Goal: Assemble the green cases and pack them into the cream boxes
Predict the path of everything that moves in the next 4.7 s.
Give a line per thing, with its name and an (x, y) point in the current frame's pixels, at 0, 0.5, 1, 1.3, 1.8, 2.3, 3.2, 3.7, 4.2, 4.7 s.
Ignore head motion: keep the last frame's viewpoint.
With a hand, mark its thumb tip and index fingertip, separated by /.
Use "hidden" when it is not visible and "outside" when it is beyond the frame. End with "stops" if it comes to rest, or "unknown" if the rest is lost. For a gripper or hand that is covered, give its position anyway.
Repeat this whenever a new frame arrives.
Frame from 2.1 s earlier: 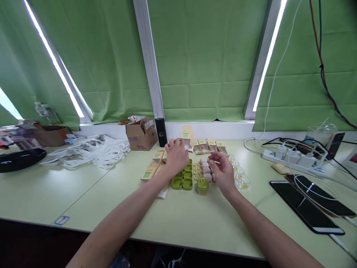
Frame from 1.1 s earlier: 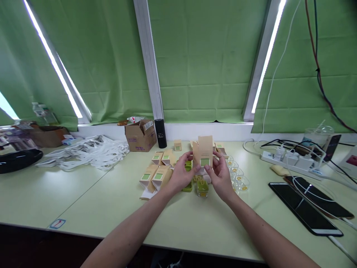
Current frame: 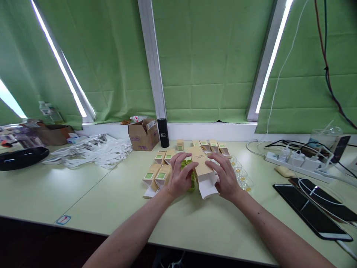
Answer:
cream box with green label: (203, 170) (202, 157) (202, 160) (202, 161) (201, 162) (203, 165) (202, 162) stops
left hand: (188, 168)/(197, 164) (199, 169)/(191, 153) (197, 167)/(195, 158) (198, 172)/(199, 159) (197, 168)/(198, 156) (199, 169)/(200, 158) (204, 178)/(200, 157) (198, 169)/(197, 160) (198, 167)/(196, 161) (200, 172)/(198, 161)
right hand: (208, 174)/(204, 164) (209, 169)/(214, 154) (210, 167)/(205, 161) (211, 167)/(205, 159) (207, 170)/(204, 160) (207, 168)/(204, 161) (207, 169)/(205, 158) (208, 171)/(202, 161) stops

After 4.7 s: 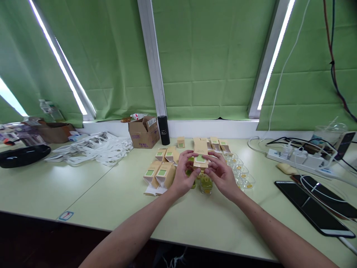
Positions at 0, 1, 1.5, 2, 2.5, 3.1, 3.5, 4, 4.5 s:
cream box with green label: (201, 158) (200, 156) (193, 149) (188, 152) (194, 156) (198, 163) (208, 181) (208, 184) (207, 186)
clear case with green lid and yellow loop: (206, 186) (206, 186) (206, 186) (206, 186) (206, 184) (220, 174) (223, 168) (220, 168) (212, 170)
left hand: (201, 168)/(198, 158) (199, 166)/(198, 158) (194, 161)/(190, 149) (191, 157)/(183, 148) (194, 163)/(190, 149) (196, 170)/(191, 157) (205, 188)/(202, 173) (202, 183)/(204, 170) (202, 178)/(205, 171)
right hand: (207, 169)/(204, 158) (206, 167)/(202, 157) (206, 175)/(202, 156) (207, 178)/(204, 177) (208, 189)/(206, 181) (220, 175)/(218, 169) (229, 169)/(224, 160) (224, 169)/(222, 160) (215, 175)/(214, 164)

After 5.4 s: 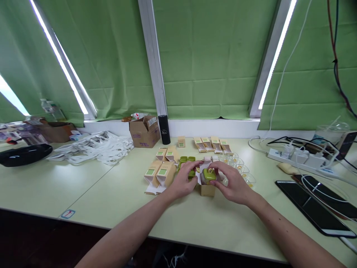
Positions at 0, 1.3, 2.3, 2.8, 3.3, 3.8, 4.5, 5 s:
left hand: (194, 178)/(203, 163) (196, 179)/(204, 163) (202, 178)/(203, 163) (202, 180)/(202, 164) (202, 180)/(202, 165) (201, 180)/(201, 170) (199, 180)/(202, 178) (201, 182)/(202, 181)
right hand: (212, 181)/(209, 171) (208, 177)/(207, 182) (215, 171)/(214, 164) (212, 172)/(212, 165) (209, 175)/(212, 163) (210, 175)/(212, 171) (216, 180)/(215, 182) (214, 181)/(215, 184)

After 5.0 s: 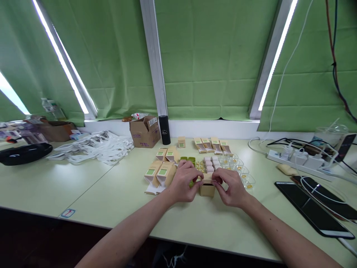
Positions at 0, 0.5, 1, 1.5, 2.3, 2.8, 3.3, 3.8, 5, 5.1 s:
cream box with green label: (207, 186) (207, 185) (207, 184) (207, 185) (208, 184) (209, 184) (210, 184) (211, 184) (181, 147) (182, 148)
left hand: (201, 182)/(202, 181) (200, 183)/(201, 185) (200, 186)/(202, 187) (199, 181)/(202, 183) (194, 178)/(202, 174) (195, 180)/(201, 179) (196, 180)/(200, 183) (211, 192)/(214, 173) (182, 146)/(185, 139) (182, 147)/(185, 140)
right hand: (214, 182)/(215, 184) (215, 184)/(215, 186) (216, 185)/(217, 189) (216, 186)/(214, 183) (219, 183)/(212, 172) (222, 181)/(213, 171) (222, 174)/(215, 165) (225, 169)/(219, 159) stops

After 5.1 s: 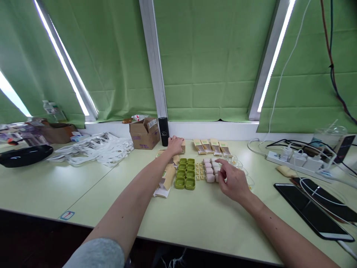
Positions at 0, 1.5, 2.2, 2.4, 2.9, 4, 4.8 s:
green square case lid: (190, 184) (190, 184) (190, 184) (190, 184) (190, 185) (207, 172) (193, 159)
left hand: (181, 149)/(185, 142) (184, 147)/(182, 144) (187, 156)/(192, 155) (188, 174)/(190, 177) (186, 187)/(184, 191) (202, 177)/(213, 165) (195, 164)/(195, 155)
right hand: (221, 173)/(216, 163) (220, 174)/(214, 165) (216, 179)/(211, 180) (214, 180)/(211, 183) (210, 182)/(209, 183) (209, 172)/(205, 172) (211, 182)/(203, 183)

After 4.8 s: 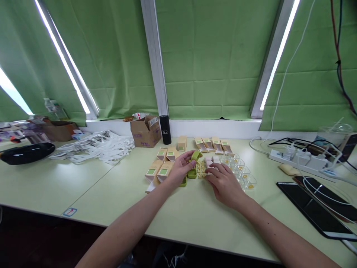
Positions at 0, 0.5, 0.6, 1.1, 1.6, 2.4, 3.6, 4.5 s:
green square case lid: (195, 156) (192, 156) (191, 156) (193, 157) (201, 165) (207, 172) (208, 175) (208, 171)
small yellow loop piece: hidden hidden hidden hidden (214, 167) (212, 172) hidden (201, 171)
left hand: (197, 161)/(197, 152) (188, 156)/(196, 156) (188, 156)/(195, 156) (192, 160)/(195, 154) (203, 173)/(201, 160) (209, 182)/(206, 166) (213, 186)/(210, 169) (212, 180)/(207, 165)
right hand: (213, 180)/(205, 181) (209, 183)/(206, 184) (209, 182)/(205, 183) (214, 172)/(210, 175) (216, 169)/(215, 165) (215, 173)/(210, 171) (215, 174)/(211, 178) (212, 177)/(209, 163)

